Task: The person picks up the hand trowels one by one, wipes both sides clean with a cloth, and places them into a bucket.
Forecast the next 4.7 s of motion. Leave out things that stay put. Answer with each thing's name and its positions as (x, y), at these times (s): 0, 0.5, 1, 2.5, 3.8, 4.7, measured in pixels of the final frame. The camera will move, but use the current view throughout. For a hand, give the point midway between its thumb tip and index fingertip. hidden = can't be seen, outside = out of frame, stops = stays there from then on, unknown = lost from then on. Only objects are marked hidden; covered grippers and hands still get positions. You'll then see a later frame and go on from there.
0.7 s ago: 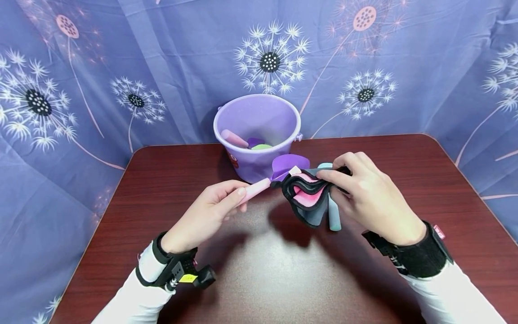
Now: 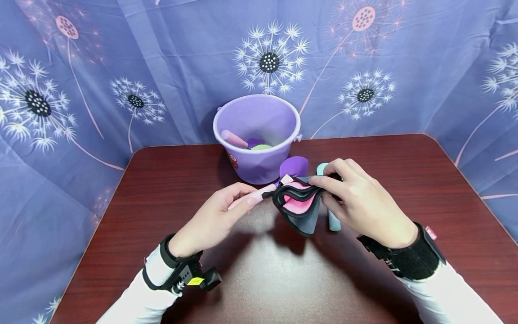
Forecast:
grey and pink folded cloth: (299, 202) (301, 198) (309, 186) (319, 178) (296, 200) (306, 192)
left hand: (263, 199) (262, 203) (254, 204) (240, 199) (252, 202) (244, 203)
right hand: (321, 185) (324, 181) (331, 174) (344, 167) (319, 187) (328, 175)

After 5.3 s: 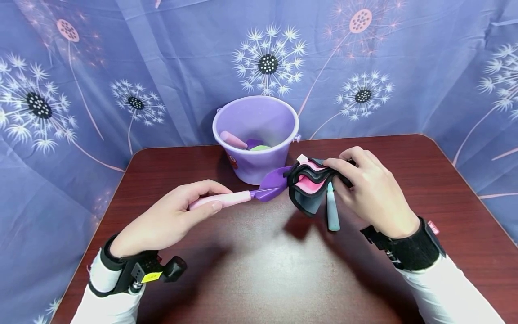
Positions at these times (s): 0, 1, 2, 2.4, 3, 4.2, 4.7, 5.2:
purple trowel with pink handle: (253, 194) (223, 149) (251, 139) (256, 144) (256, 147) (249, 148) stops
grey and pink folded cloth: (311, 184) (325, 175) (326, 182) (327, 182) (326, 183) (327, 179) (330, 168) (338, 161)
left hand: (230, 200) (204, 156) (249, 137) (252, 141) (254, 147) (263, 120) (281, 137) (306, 186)
right hand: (335, 170) (352, 171) (350, 181) (350, 181) (349, 182) (352, 179) (357, 173) (365, 165)

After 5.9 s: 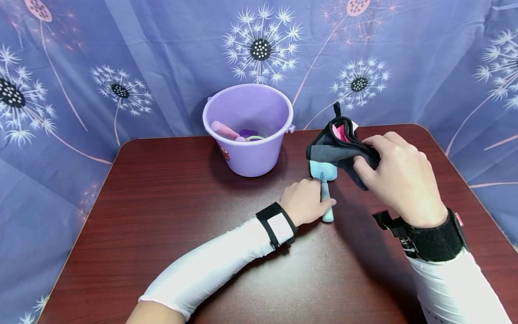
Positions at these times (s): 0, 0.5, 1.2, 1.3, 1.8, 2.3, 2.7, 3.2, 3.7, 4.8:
grey and pink folded cloth: (338, 148) (340, 147) (339, 147) (339, 147) (334, 150) (320, 157) (303, 176) (286, 184) (276, 193) (293, 171)
light blue trowel: (325, 184) (326, 184) (317, 180) (315, 180) (300, 179) (264, 177) (253, 183) (249, 189) (239, 192) (249, 181)
left hand: (328, 199) (323, 199) (306, 184) (304, 184) (282, 186) (248, 184) (239, 186) (243, 193) (247, 194) (239, 188)
right hand: (367, 152) (368, 152) (366, 153) (366, 153) (363, 156) (350, 158) (333, 169) (312, 177) (302, 181) (320, 168)

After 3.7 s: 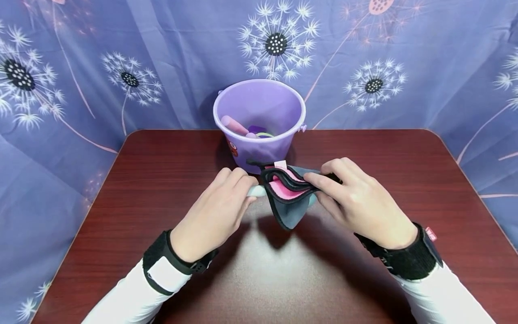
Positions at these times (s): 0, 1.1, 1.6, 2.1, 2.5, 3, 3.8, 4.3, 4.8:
grey and pink folded cloth: (289, 193) (306, 171) (316, 159) (312, 158) (306, 163) (298, 172) (293, 185) (293, 187) (298, 185)
light blue trowel: (261, 191) (272, 180) (271, 170) (272, 165) (273, 165) (272, 167) (272, 173) (270, 179) (272, 184)
left hand: (259, 192) (251, 186) (249, 178) (249, 173) (250, 174) (252, 175) (254, 179) (258, 183) (261, 187)
right hand: (317, 182) (335, 169) (346, 163) (339, 169) (328, 177) (319, 185) (315, 190) (317, 185) (323, 178)

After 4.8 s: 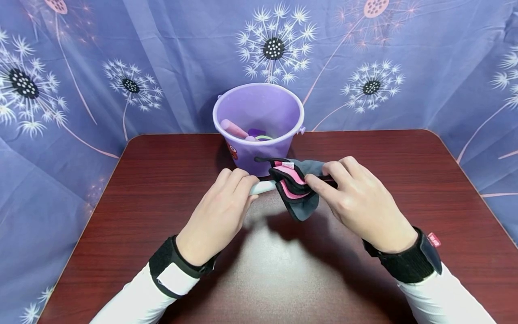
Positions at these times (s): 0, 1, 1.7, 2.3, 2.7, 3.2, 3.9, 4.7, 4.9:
grey and pink folded cloth: (296, 186) (310, 172) (310, 168) (302, 175) (297, 180) (292, 186) stops
light blue trowel: (270, 185) (273, 177) (272, 170) (273, 171) (274, 173) (274, 175) (272, 176) (270, 179) (269, 181)
left hand: (260, 189) (252, 183) (249, 178) (252, 178) (254, 180) (255, 181) stops
right hand: (320, 179) (336, 168) (333, 174) (320, 188) (315, 194) (312, 199) (309, 198) (315, 189) (315, 187)

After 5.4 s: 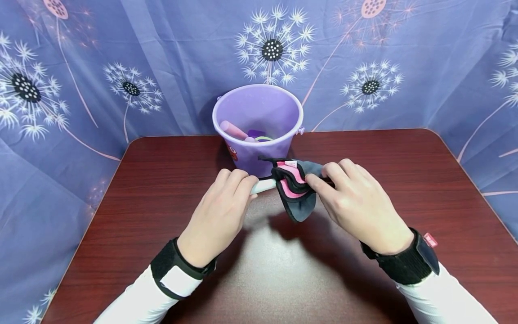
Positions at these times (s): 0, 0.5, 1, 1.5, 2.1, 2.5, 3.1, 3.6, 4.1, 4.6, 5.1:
grey and pink folded cloth: (297, 186) (301, 180) (307, 174) (310, 171) (310, 168) (306, 172) (298, 177) (293, 184) (290, 190) (291, 191) (296, 187)
light blue trowel: (271, 184) (275, 181) (273, 177) (271, 174) (270, 170) (270, 170) (272, 171) (272, 174) (273, 175) (270, 177) (271, 182)
left hand: (259, 188) (256, 185) (252, 183) (250, 181) (248, 178) (249, 178) (251, 179) (253, 180) (254, 181) (254, 182) (257, 186)
right hand: (319, 179) (324, 175) (331, 171) (336, 169) (334, 173) (329, 178) (319, 189) (312, 196) (312, 198) (313, 190) (319, 182)

